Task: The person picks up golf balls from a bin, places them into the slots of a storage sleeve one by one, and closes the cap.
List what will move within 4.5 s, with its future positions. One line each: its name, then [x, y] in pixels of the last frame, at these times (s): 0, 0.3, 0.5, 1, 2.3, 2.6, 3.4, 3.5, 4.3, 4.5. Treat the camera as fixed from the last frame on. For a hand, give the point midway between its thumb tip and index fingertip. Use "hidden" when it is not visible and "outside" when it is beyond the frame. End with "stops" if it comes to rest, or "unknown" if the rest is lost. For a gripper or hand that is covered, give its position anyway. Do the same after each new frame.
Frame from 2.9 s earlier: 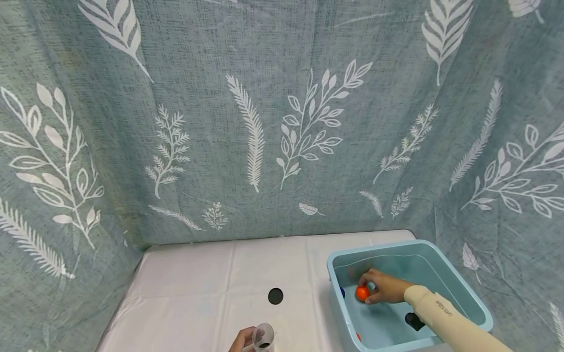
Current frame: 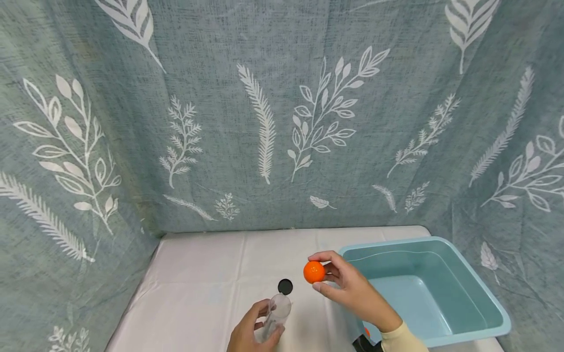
clear plastic storage sleeve: [276, 316] [274, 313] [274, 311] [271, 315] [277, 315] [281, 315] [276, 317] [276, 319] [273, 325] [270, 326]
orange golf ball: [314, 272] [297, 279] [290, 285] [281, 297] [275, 327] [277, 327] [271, 327] [272, 330] [266, 335] [263, 335]
left hand: [269, 309] [267, 304] [268, 304] [268, 304] [270, 309] [273, 310] [268, 314] [268, 314] [266, 318] [264, 320]
right hand: [299, 268] [282, 274] [276, 279] [268, 289] [291, 275] [313, 259] [354, 253] [354, 255] [342, 275] [341, 279]

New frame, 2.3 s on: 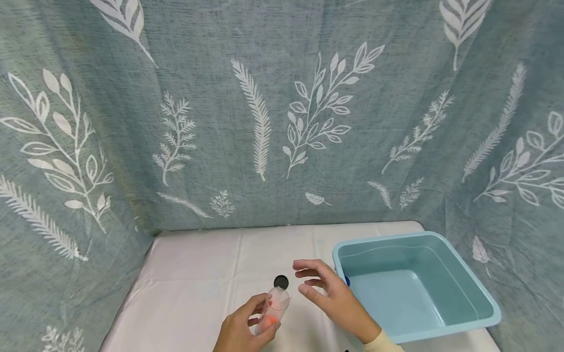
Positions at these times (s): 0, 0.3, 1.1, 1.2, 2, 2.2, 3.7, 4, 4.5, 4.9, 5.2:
clear plastic storage sleeve: [273, 311] [277, 311] [272, 314] [272, 315] [269, 322] [266, 322] [266, 324] [268, 320] [269, 318] [273, 318] [274, 319]
orange golf ball: [271, 324] [273, 323] [267, 324] [268, 326] [262, 331] [259, 331] [262, 332] [263, 328] [265, 327] [270, 327] [271, 328]
blue golf ball: [347, 282] [347, 282] [347, 282] [347, 282] [347, 282] [347, 283] [350, 275] [356, 269] [364, 257] [348, 255] [324, 267]
left hand: [266, 305] [269, 306] [264, 310] [264, 311] [262, 315] [260, 317] [259, 316] [261, 312] [262, 313] [266, 311] [268, 312]
right hand: [286, 271] [309, 255] [349, 249] [349, 251] [337, 270] [336, 275] [333, 271] [340, 264] [348, 251] [331, 249] [307, 261]

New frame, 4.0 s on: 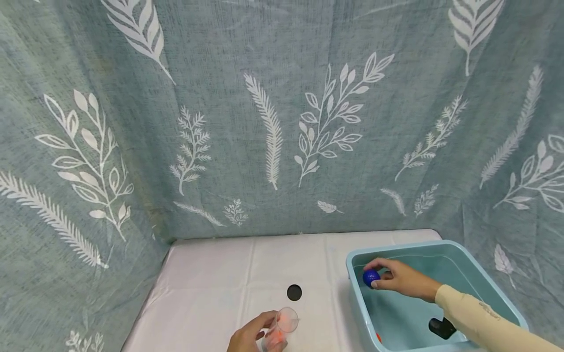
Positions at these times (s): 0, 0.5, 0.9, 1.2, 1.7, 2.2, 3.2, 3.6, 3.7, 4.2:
orange golf ball: [277, 337] [279, 336] [283, 337] [284, 338] [289, 338] hidden hidden hidden hidden hidden
blue golf ball: [371, 278] [379, 265] [361, 262] [337, 275] [294, 303] [292, 311] [290, 327] [288, 328] stops
right hand: [353, 272] [362, 260] [345, 257] [320, 269] [281, 293] [279, 302] [291, 295] [318, 275] [326, 272] [363, 269]

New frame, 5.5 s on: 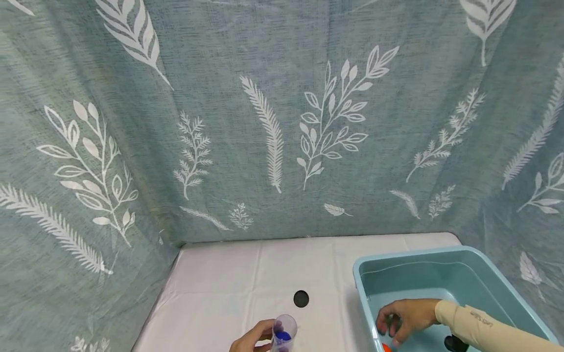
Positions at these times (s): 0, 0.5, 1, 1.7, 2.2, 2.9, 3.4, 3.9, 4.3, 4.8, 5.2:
clear plastic storage sleeve: [284, 334] [276, 338] [274, 337] [281, 339] [284, 338] [287, 338] [290, 345] [290, 347] [288, 348] stops
orange golf ball: [386, 347] [386, 347] [383, 344] [382, 306] [382, 294] [332, 288] [289, 321] [290, 327] [287, 333] [285, 337] [284, 339]
left hand: [274, 331] [265, 335] [266, 332] [273, 333] [276, 332] [281, 332] [285, 332] [285, 332] [283, 331] [282, 335] [281, 336]

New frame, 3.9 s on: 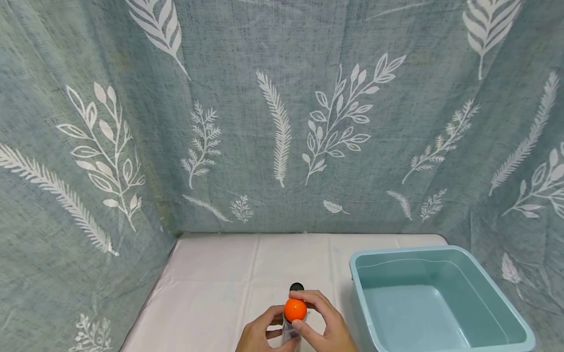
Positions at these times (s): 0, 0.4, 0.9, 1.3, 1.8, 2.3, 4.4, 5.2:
clear plastic storage sleeve: [291, 331] [288, 332] [288, 335] [287, 336] [286, 341] [286, 342] hidden [287, 339]
orange golf ball: [295, 310] [292, 316] [290, 320] [288, 322] [287, 328] [286, 331] hidden [287, 332]
round black cap: [297, 288] [297, 288] [297, 288] [297, 288] [297, 288] [297, 288] [294, 293] [302, 304]
left hand: [287, 318] [284, 317] [282, 321] [281, 322] [280, 329] [279, 330] unknown
right hand: [281, 300] [280, 304] [277, 309] [275, 311] [274, 317] [273, 315] [279, 300] [284, 302]

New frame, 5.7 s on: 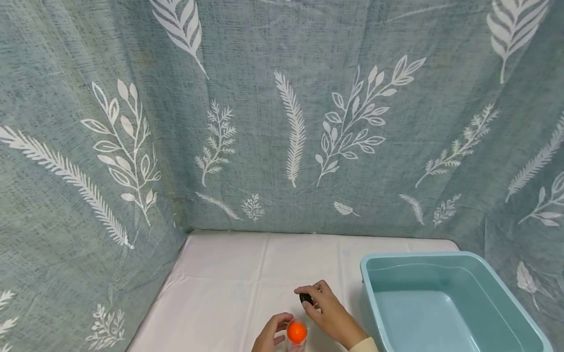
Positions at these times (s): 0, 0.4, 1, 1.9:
round black cap: [306, 299] [302, 307] [294, 330] [296, 328]
right hand: [287, 293] [286, 299] [283, 325] [285, 328]

